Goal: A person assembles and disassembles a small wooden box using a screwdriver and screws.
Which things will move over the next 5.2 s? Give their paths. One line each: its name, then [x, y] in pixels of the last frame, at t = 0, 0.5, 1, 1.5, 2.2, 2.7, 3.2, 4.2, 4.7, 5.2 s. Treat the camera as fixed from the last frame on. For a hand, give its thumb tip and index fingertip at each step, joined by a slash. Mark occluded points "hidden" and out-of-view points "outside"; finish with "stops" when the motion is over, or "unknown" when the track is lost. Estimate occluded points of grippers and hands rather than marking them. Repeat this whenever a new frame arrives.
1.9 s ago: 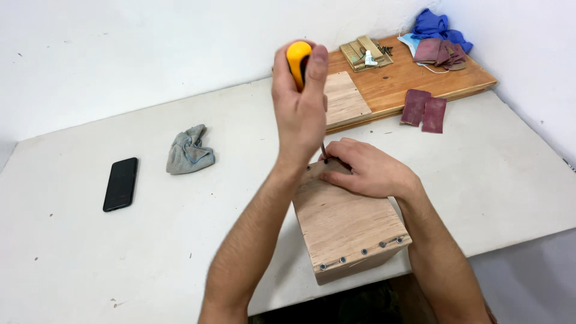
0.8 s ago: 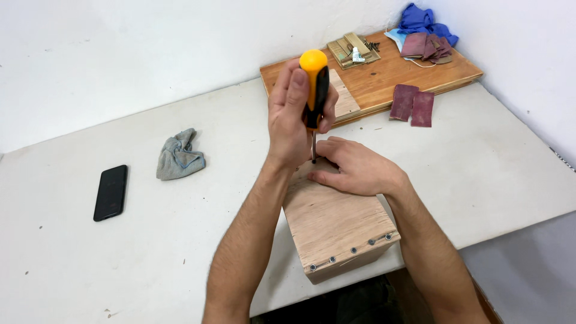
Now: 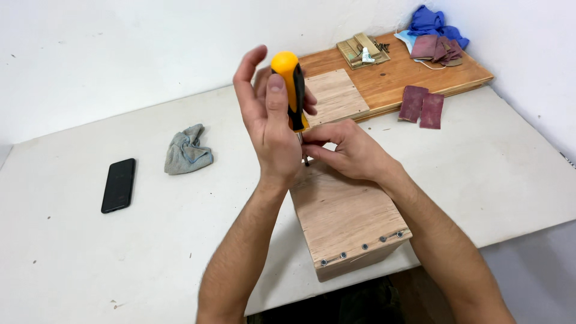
yellow and black screwdriver: [294, 102] [300, 112] [311, 107] [305, 96] [317, 98] [290, 111] [280, 274] [210, 299] [268, 273] [284, 274]
wooden box frame: [347, 218] [338, 217] [342, 217] [342, 217] [336, 216] [338, 221] [338, 222] [285, 226] [331, 215] [341, 210]
left hand: [272, 78]/[280, 55] [315, 50]/[308, 78] [303, 53]/[311, 81] [310, 46]/[313, 74] [333, 49]/[326, 77] [291, 59]/[301, 86] [300, 262]/[278, 215] [234, 280]/[217, 247] [287, 267]/[270, 240] [302, 269]/[289, 257]
right hand: [304, 152]/[296, 147] [304, 170]/[300, 167] [323, 151]/[309, 154] [322, 154]/[309, 157] [317, 166]/[312, 168] [345, 157]/[334, 137] [377, 261]/[374, 200] [333, 195]/[323, 176] [368, 171]/[355, 158] [372, 151]/[357, 153]

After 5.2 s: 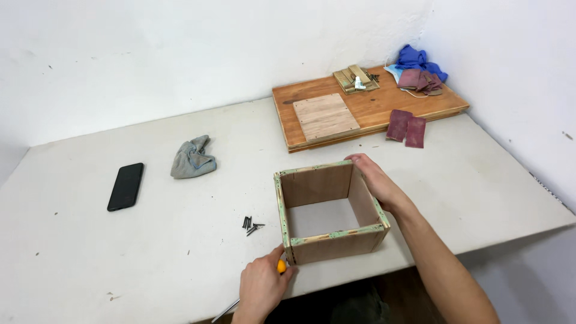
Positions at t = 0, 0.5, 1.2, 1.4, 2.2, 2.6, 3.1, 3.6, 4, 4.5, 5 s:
yellow and black screwdriver: [275, 272] [215, 296] [210, 183] [238, 180] [250, 194] [261, 200] [267, 210] [270, 212] [246, 188] [252, 196] [231, 194]
wooden box frame: [329, 211] [327, 246] stops
square plywood lid: [326, 117] [319, 117] [330, 70] [314, 114] [322, 183] [321, 189] [322, 195] [326, 198] stops
left hand: [292, 267]/[280, 256] [235, 285]/[230, 270] [235, 177]/[238, 173] [260, 162]/[262, 164] [268, 190]/[274, 168] [272, 195]/[279, 176] [268, 207]/[276, 180] [270, 209]/[281, 184] [285, 171]/[285, 162] [289, 176]/[294, 172] [260, 164]/[261, 162]
right hand: [357, 158]/[344, 161] [342, 134]/[326, 122] [374, 82]/[369, 74] [379, 117]/[371, 110] [359, 182]/[350, 162] [365, 183]/[345, 170] [376, 185]/[361, 167] [381, 199]/[368, 175] [341, 245]/[333, 191] [341, 248]/[329, 197] [344, 248]/[329, 196]

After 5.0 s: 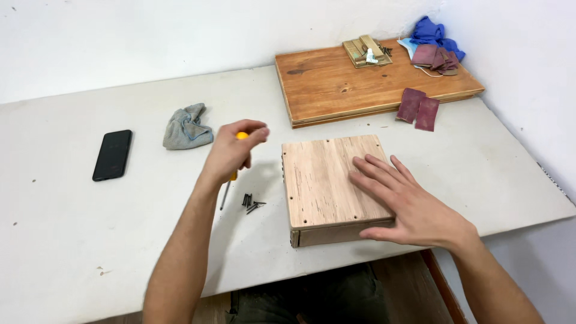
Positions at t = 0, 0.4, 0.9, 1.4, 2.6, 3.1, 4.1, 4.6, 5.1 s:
yellow and black screwdriver: [235, 169] [194, 214] [200, 213] stops
black screw: hidden hidden hidden hidden [278, 144] [283, 152] stops
black screw: hidden hidden hidden hidden hidden [227, 188] [227, 188] [236, 189] [310, 171]
left hand: [270, 139]/[270, 137] [211, 194]/[214, 177] [222, 195]/[216, 176] [227, 186]/[230, 177] [275, 146]/[276, 140] [281, 155]/[283, 155] [280, 163]/[285, 162] [230, 188]/[233, 190] [299, 178]/[306, 178]
right hand: [360, 234]/[347, 178] [332, 200]/[319, 167] [292, 194]/[292, 163] [293, 191]/[292, 161] [294, 194]/[292, 162] [294, 195]/[292, 163] [292, 196]/[293, 165] [295, 194]/[294, 163] [371, 171]/[364, 145]

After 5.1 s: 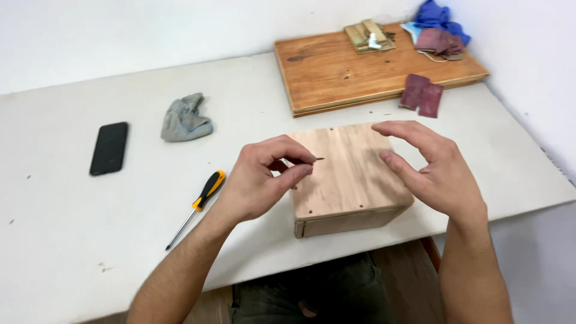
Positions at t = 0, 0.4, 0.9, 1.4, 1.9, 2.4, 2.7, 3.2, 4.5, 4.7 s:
black screw: [318, 159] [410, 182] stops
left hand: [307, 168]/[314, 167] [401, 182]/[402, 181] [393, 209]/[389, 188] [407, 198]/[407, 181] [363, 218]/[365, 181] [361, 220]/[358, 184] [272, 201]/[272, 191] [253, 195]/[255, 196] [301, 252]/[303, 251] [304, 253]/[304, 251]
right hand: [381, 158]/[373, 132] [396, 217]/[402, 155] [393, 205]/[396, 166] [416, 202]/[415, 165] [422, 194]/[411, 182] [418, 202]/[407, 185] [420, 206]/[418, 182] [252, 306]/[251, 299] [297, 262]/[306, 242] [305, 261]/[309, 241]

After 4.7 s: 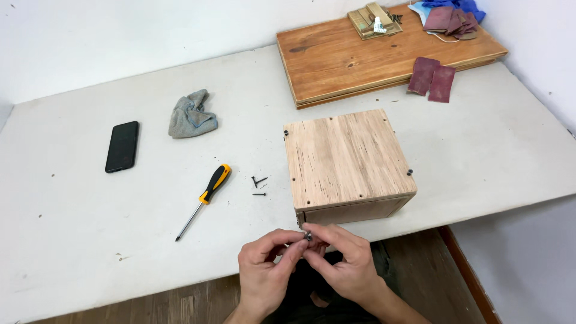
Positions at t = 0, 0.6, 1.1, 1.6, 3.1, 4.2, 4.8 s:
yellow and black screwdriver: [209, 193] [209, 193] [209, 193] hidden [211, 183] [241, 54] [271, 54]
black screw: [309, 237] [368, 190] [365, 196] stops
black screw: [305, 238] [317, 222] [338, 126] [340, 112] [333, 113] hidden hidden
left hand: [303, 242]/[304, 239] [304, 224]/[309, 221] [323, 128]/[328, 129] [328, 113]/[329, 116] [226, 170]/[217, 154] [243, 29]/[229, 22] [275, 31]/[262, 21]
right hand: [304, 249]/[307, 230] [375, 191]/[370, 187] [368, 197]/[365, 196] [364, 196]/[366, 199] [407, 167]/[402, 147] [279, 118]/[273, 123] [285, 123]/[290, 129]

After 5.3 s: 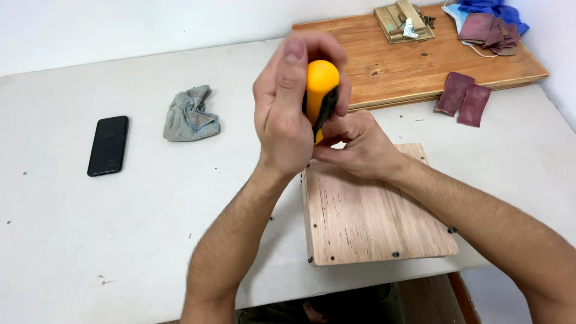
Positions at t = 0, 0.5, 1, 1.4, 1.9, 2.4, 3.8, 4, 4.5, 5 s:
yellow and black screwdriver: [319, 110] [288, 101] [280, 84] [273, 81] [319, 85] [295, 115] [553, 262] outside outside outside
left hand: [311, 59]/[329, 58] [316, 75]/[297, 52] [311, 56]/[314, 58] [301, 40]/[315, 49] [330, 61]/[346, 67] [335, 85]/[324, 101] [566, 234]/[529, 205] outside/[565, 172] outside/[574, 168] outside
right hand: [309, 151]/[317, 150] [318, 169]/[324, 169] [309, 163]/[313, 165] [316, 165]/[320, 167] [309, 165]/[315, 170] [310, 164]/[303, 159] [408, 168]/[391, 136] [411, 176]/[395, 151] [417, 177]/[399, 148] [428, 176]/[407, 153]

